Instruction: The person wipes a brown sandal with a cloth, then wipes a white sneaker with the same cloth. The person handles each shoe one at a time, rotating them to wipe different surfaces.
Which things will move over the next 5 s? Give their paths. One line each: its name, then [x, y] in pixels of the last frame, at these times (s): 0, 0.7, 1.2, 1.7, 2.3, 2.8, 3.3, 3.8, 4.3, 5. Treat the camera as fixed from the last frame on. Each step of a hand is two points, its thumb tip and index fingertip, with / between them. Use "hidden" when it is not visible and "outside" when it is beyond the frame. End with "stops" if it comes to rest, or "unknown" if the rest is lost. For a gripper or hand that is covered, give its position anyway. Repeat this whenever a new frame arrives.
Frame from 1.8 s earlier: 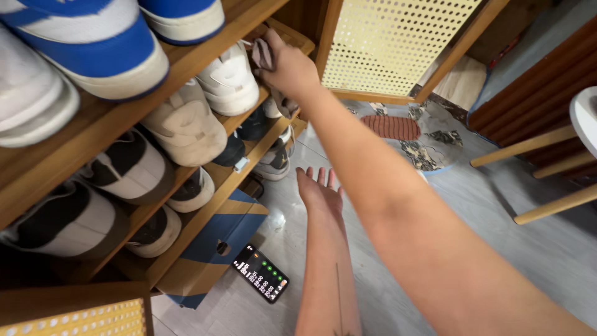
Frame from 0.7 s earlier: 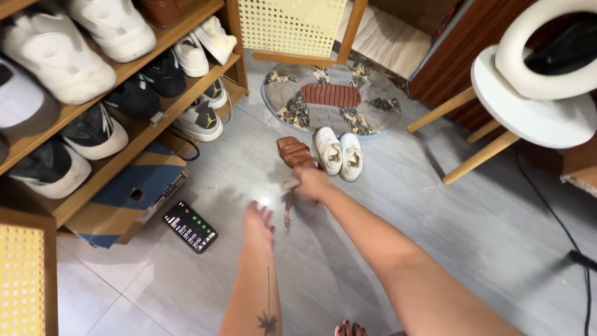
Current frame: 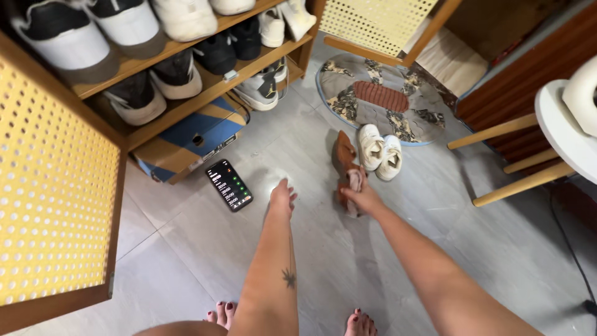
brown heeled sandal: [346, 168] [319, 183] [328, 163] [313, 191] [317, 188] [323, 157] [321, 188] [328, 190] [331, 177] [348, 171]
grey-beige cloth: [354, 187] [324, 131] [349, 95] [318, 107] [323, 99] [356, 91] [336, 107] [362, 102] [366, 86] [359, 107]
left hand: [286, 172]/[289, 177] [296, 123]/[322, 132] [304, 104]/[338, 120] [280, 96]/[310, 94] [293, 106]/[318, 101] [288, 102]/[323, 108] [294, 102]/[318, 100] [314, 108]/[329, 101] [330, 112]/[343, 107] [323, 96]/[343, 93]
right hand: [337, 190]/[355, 164] [329, 141]/[329, 124] [351, 129]/[351, 105] [314, 163]/[299, 131] [314, 139]/[314, 109] [347, 120]/[339, 118] [310, 145]/[316, 110] [330, 116]/[341, 84] [348, 102]/[354, 69] [336, 125]/[348, 96]

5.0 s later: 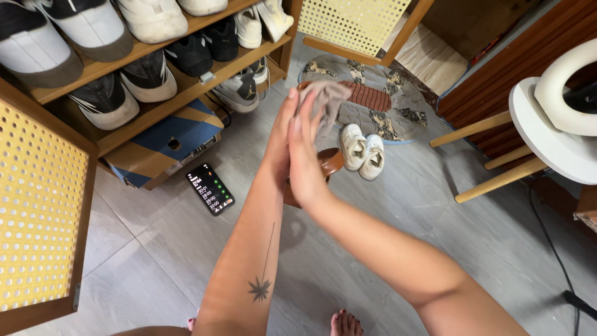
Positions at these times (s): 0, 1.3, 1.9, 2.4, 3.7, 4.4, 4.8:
brown heeled sandal: [322, 166] [345, 162] [395, 136] [363, 86] [290, 191] stops
grey-beige cloth: [326, 101] [361, 99] [453, 92] [402, 75] [348, 180] [293, 161] [290, 155]
left hand: [290, 92]/[314, 89] [323, 113]/[329, 122] [360, 149]/[367, 157] [359, 138]/[341, 110] [266, 185]/[240, 185] [290, 211]/[278, 197] [293, 205]/[278, 182]
right hand: [301, 120]/[316, 92] [369, 112]/[369, 88] [453, 88]/[464, 81] [407, 96]/[417, 63] [352, 154]/[345, 157] [289, 182]/[284, 163] [297, 187]/[289, 164]

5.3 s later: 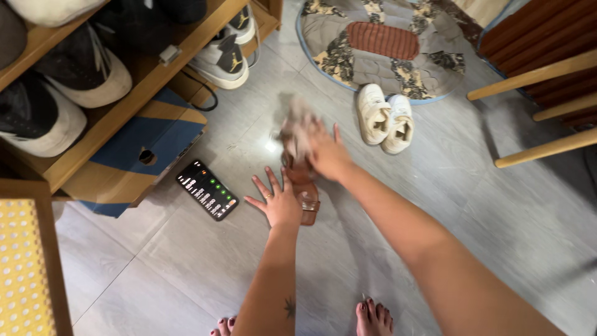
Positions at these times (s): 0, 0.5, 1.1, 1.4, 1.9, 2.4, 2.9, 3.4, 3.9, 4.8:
brown heeled sandal: [300, 182] [307, 173] [334, 116] [372, 148] [370, 155] [301, 146] [362, 159] [327, 142] [386, 171] [410, 194]
grey-beige cloth: [299, 126] [378, 131] [336, 166] [377, 125] [357, 121] [407, 137] [404, 69] [436, 91] [461, 84] [468, 104]
left hand: [304, 194]/[283, 169] [307, 179]/[292, 173] [299, 110]/[335, 105] [340, 120]/[356, 109] [326, 120]/[346, 109] [263, 103]/[270, 91] [334, 127]/[322, 89] [324, 118]/[280, 93] [387, 144]/[345, 102] [391, 153]/[368, 117]
right hand: [310, 152]/[308, 130] [399, 121]/[382, 118] [339, 200]/[337, 155] [355, 154]/[355, 114] [344, 148]/[337, 115] [406, 159]/[395, 126] [426, 98]/[397, 84] [460, 96]/[449, 66] [439, 75]/[440, 64] [449, 129]/[490, 93]

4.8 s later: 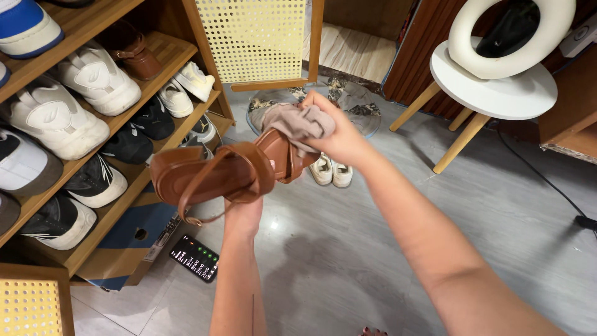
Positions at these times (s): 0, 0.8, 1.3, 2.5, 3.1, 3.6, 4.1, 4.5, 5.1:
brown heeled sandal: [238, 170] [245, 165] [235, 160] [280, 172] [294, 212] [291, 214] [290, 208] [290, 205] [290, 203]
grey-beige cloth: [297, 124] [297, 115] [335, 97] [329, 140] [323, 180] [312, 237] [309, 239] stops
left hand: [273, 164]/[260, 149] [269, 167]/[254, 154] [257, 160]/[250, 142] [250, 168]/[248, 151] [274, 214]/[272, 219] [271, 221]/[270, 220] [276, 234]/[276, 234] [278, 227]/[278, 222] [277, 229]/[279, 222]
right hand: [297, 140]/[302, 115] [297, 125]/[300, 108] [344, 83]/[332, 85] [319, 136]/[321, 128] [314, 178]/[326, 170] [299, 235]/[289, 224] [293, 216]/[289, 220] [291, 220]/[286, 222] [288, 223]/[285, 224]

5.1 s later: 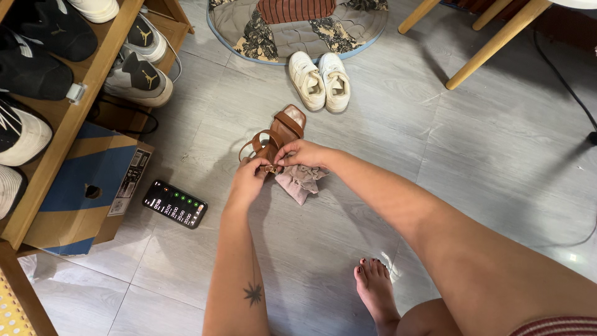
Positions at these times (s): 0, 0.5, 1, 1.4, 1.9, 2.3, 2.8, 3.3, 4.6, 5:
brown heeled sandal: [278, 140] [277, 140] [276, 151] [276, 152] [248, 109] [234, 72] [160, 57] outside [246, 176] [245, 171]
grey-beige cloth: [300, 181] [302, 183] [317, 172] [318, 153] [299, 80] [289, 30] [280, 148] [282, 123] [177, 91] [192, 66]
left hand: [265, 171]/[267, 163] [263, 167]/[262, 164] [238, 166]/[224, 145] [270, 185]/[245, 165] [229, 128]/[231, 130] [213, 106]/[208, 98] [168, 107]/[170, 104] [219, 116]/[203, 81] [157, 115]/[155, 94] [194, 100]/[177, 79]
right hand: [278, 165]/[274, 165] [279, 170]/[274, 168] [298, 152]/[289, 147] [311, 149]/[329, 122] [305, 99]/[310, 63] [314, 46]/[284, 8] [258, 103]/[254, 99] [264, 71]/[251, 67] [187, 116]/[176, 85] [198, 95]/[180, 65]

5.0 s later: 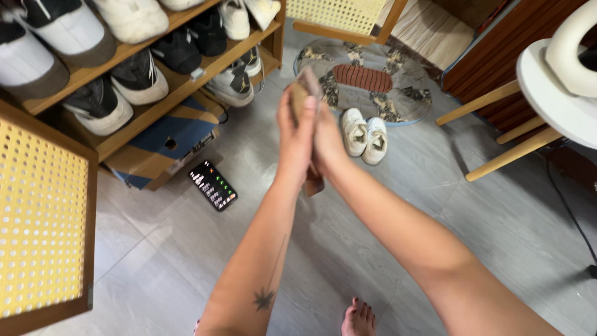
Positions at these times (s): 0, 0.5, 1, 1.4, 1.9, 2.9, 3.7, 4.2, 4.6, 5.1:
brown heeled sandal: [310, 163] [297, 168] [306, 150] [302, 112] [285, 120] [302, 132] [363, 133] [345, 147] [320, 127] [349, 114]
grey-beige cloth: [310, 84] [300, 106] [352, 65] [269, 108] [335, 99] [304, 108] [336, 90] [339, 93] [393, 137] [387, 113]
left hand: [304, 102]/[289, 91] [283, 100]/[278, 88] [279, 105]/[273, 106] [222, 104]/[233, 103] [230, 123]/[232, 124] [254, 101]/[281, 83] [308, 104]/[319, 87] [301, 114]/[323, 108] [269, 106]/[272, 99] [309, 133]/[307, 120]
right hand: [307, 101]/[300, 82] [303, 120]/[298, 91] [351, 65]/[351, 58] [295, 150]/[288, 139] [329, 117]/[327, 87] [312, 126]/[305, 90] [333, 106]/[347, 76] [374, 71]/[362, 61] [406, 103]/[386, 113] [401, 85]/[395, 79]

